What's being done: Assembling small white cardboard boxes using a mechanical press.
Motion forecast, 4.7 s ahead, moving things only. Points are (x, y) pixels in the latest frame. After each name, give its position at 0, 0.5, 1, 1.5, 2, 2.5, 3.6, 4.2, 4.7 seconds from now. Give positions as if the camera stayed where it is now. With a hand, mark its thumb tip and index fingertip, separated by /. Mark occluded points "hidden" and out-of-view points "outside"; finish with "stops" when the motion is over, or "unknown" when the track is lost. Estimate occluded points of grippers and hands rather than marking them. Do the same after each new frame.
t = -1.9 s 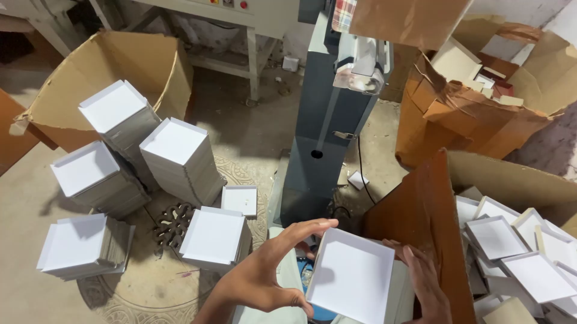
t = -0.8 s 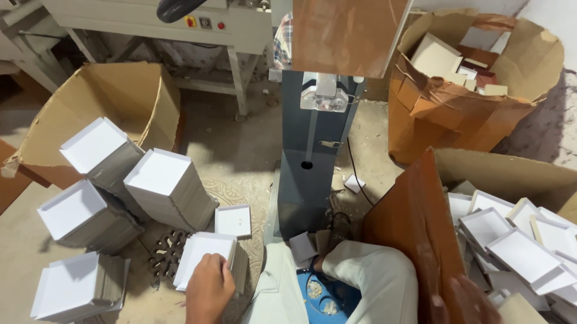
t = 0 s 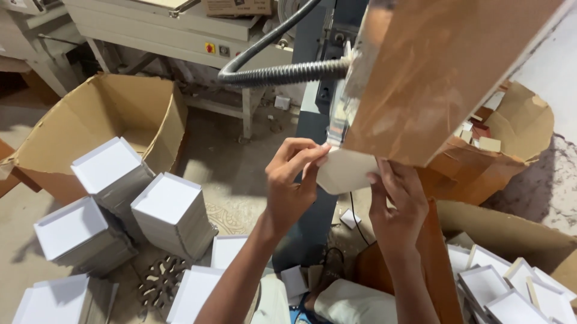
shallow white cardboard box: (347, 169) (354, 163) (345, 171) (347, 176) (378, 176) (356, 167) (307, 199) (300, 202) (300, 206)
left hand: (320, 157)/(328, 144) (341, 173)/(351, 167) (312, 167)/(320, 156) (311, 169)/(324, 152) (346, 180)/(362, 171) (323, 158)/(336, 141) (295, 191)/(300, 179) (284, 195)/(287, 188) (279, 200)/(282, 190)
right hand: (373, 176)/(379, 158) (383, 184)/(386, 162) (376, 182)/(379, 164) (381, 178)/(382, 163) (382, 180)/(392, 159) (376, 171)/(383, 153) (371, 170)/(375, 147) (371, 145)/(380, 130) (370, 144)/(387, 124)

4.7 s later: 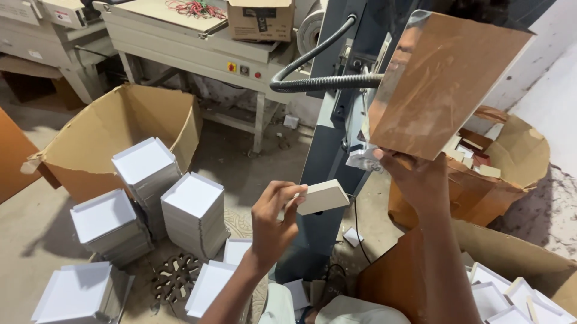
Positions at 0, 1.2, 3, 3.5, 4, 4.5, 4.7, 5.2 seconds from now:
shallow white cardboard box: (321, 198) (312, 207) (324, 217) (296, 218) (336, 209) (360, 154) (360, 156) (363, 161)
left hand: (298, 197)/(302, 187) (290, 207)/(294, 198) (306, 219)/(309, 208) (285, 223)/(287, 215) (311, 215)/(319, 198) (339, 143)/(346, 134) (340, 143)/(345, 137) (337, 149)/(342, 140)

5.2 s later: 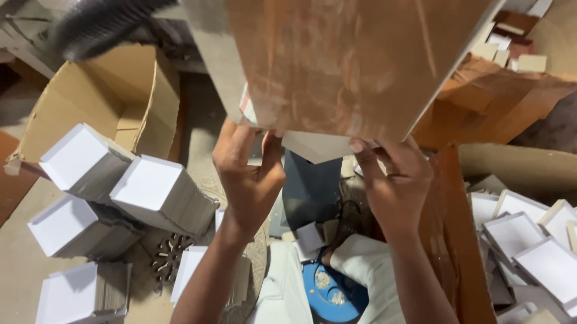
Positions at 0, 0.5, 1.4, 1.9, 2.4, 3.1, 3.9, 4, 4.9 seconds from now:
shallow white cardboard box: (317, 146) (301, 201) (315, 251) (315, 267) (298, 276) (325, 298) (334, 311) (333, 311) (530, 314)
left hand: (273, 135)/(274, 123) (276, 231)/(247, 143) (279, 308)/(269, 197) (281, 315)/(274, 218) (279, 318)/(271, 225) outside/(284, 252) outside/(292, 267) outside/(290, 267) (220, 278)/(215, 281)
right hand: (356, 145)/(362, 132) (349, 225)/(345, 218) (347, 306)/(378, 195) outside/(379, 215) (402, 276)/(427, 227) outside/(398, 232) outside/(418, 251) outside/(416, 253) unknown

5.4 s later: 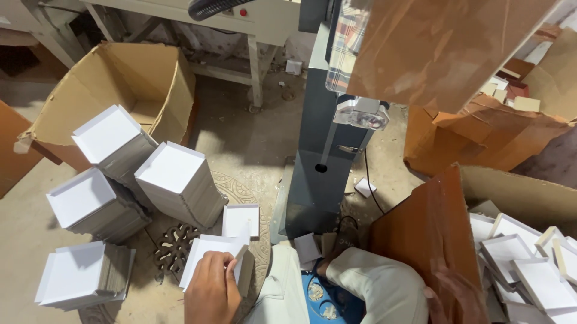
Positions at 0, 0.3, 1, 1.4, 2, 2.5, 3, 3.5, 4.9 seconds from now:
shallow white cardboard box: (216, 255) (264, 257) (283, 281) (316, 270) (350, 139) (344, 132) (361, 125) (346, 130) (341, 129)
left hand: (232, 264)/(229, 261) (241, 271)/(240, 267) (262, 277)/(260, 273) (298, 265)/(293, 257) (320, 127)/(323, 109) (309, 122)/(328, 101) (319, 128)/(332, 109) (318, 124)/(331, 104) (303, 122)/(320, 101)
right hand: (428, 287)/(442, 276) (403, 289)/(408, 273) (396, 296)/(396, 286) (346, 287)/(354, 252) (387, 139)/(398, 119) (380, 133)/(389, 115) (385, 136)/(411, 108) (381, 134)/(394, 112) (382, 137)/(391, 114)

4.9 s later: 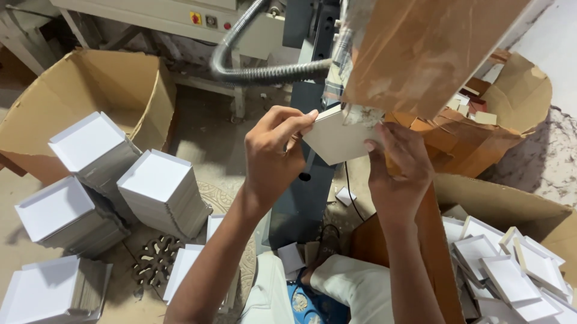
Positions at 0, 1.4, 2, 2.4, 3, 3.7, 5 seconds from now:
shallow white cardboard box: (341, 135) outside outside (517, 311) stops
shallow white cardboard box: (181, 273) (181, 273) (181, 273) (186, 273) (195, 269) (334, 162) (335, 140)
left hand: (299, 130)/(316, 111) outside/(308, 247) outside/(308, 253) (220, 287)/(211, 287) (213, 282)/(211, 283) (294, 161)/(294, 142) (295, 138)/(316, 116)
right hand: (370, 145)/(379, 124) outside/(379, 249) outside/(406, 271) (440, 321)/(500, 318) (369, 266)/(375, 247) (357, 176)/(372, 151) (364, 149)/(372, 131)

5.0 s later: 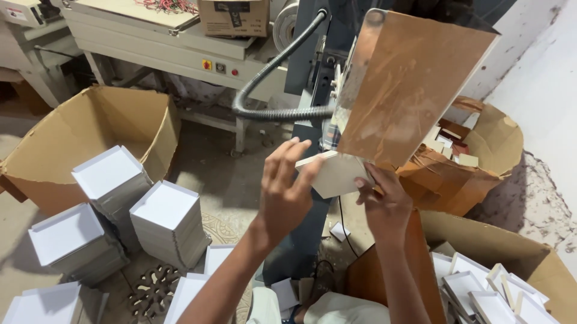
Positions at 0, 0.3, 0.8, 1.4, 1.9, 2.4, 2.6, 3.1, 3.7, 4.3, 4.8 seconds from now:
shallow white cardboard box: (335, 174) (342, 172) (338, 182) (337, 176) (336, 176) (338, 194) (336, 244) (370, 288) outside stops
shallow white cardboard box: (185, 299) (185, 299) (185, 299) (185, 299) (185, 299) (185, 299) (185, 299) (185, 299) (274, 293) (334, 185) (364, 200)
left hand: (302, 171)/(322, 154) (313, 170)/(327, 159) (301, 182)/(317, 166) (307, 169)/(317, 155) (306, 167)/(315, 155) (315, 210)/(302, 157) (304, 278)/(302, 187) (314, 320)/(298, 230) (258, 304)/(255, 300) (307, 174)/(319, 158) (337, 201)/(355, 190)
right hand: (361, 182)/(367, 167) (364, 183)/(381, 164) (360, 191)/(367, 171) (363, 178)/(368, 165) (360, 183)/(365, 165) (359, 219)/(356, 207) (344, 275)/(342, 270) outside/(417, 281) (364, 317)/(380, 289) (358, 189)/(364, 170) (375, 206)/(382, 182)

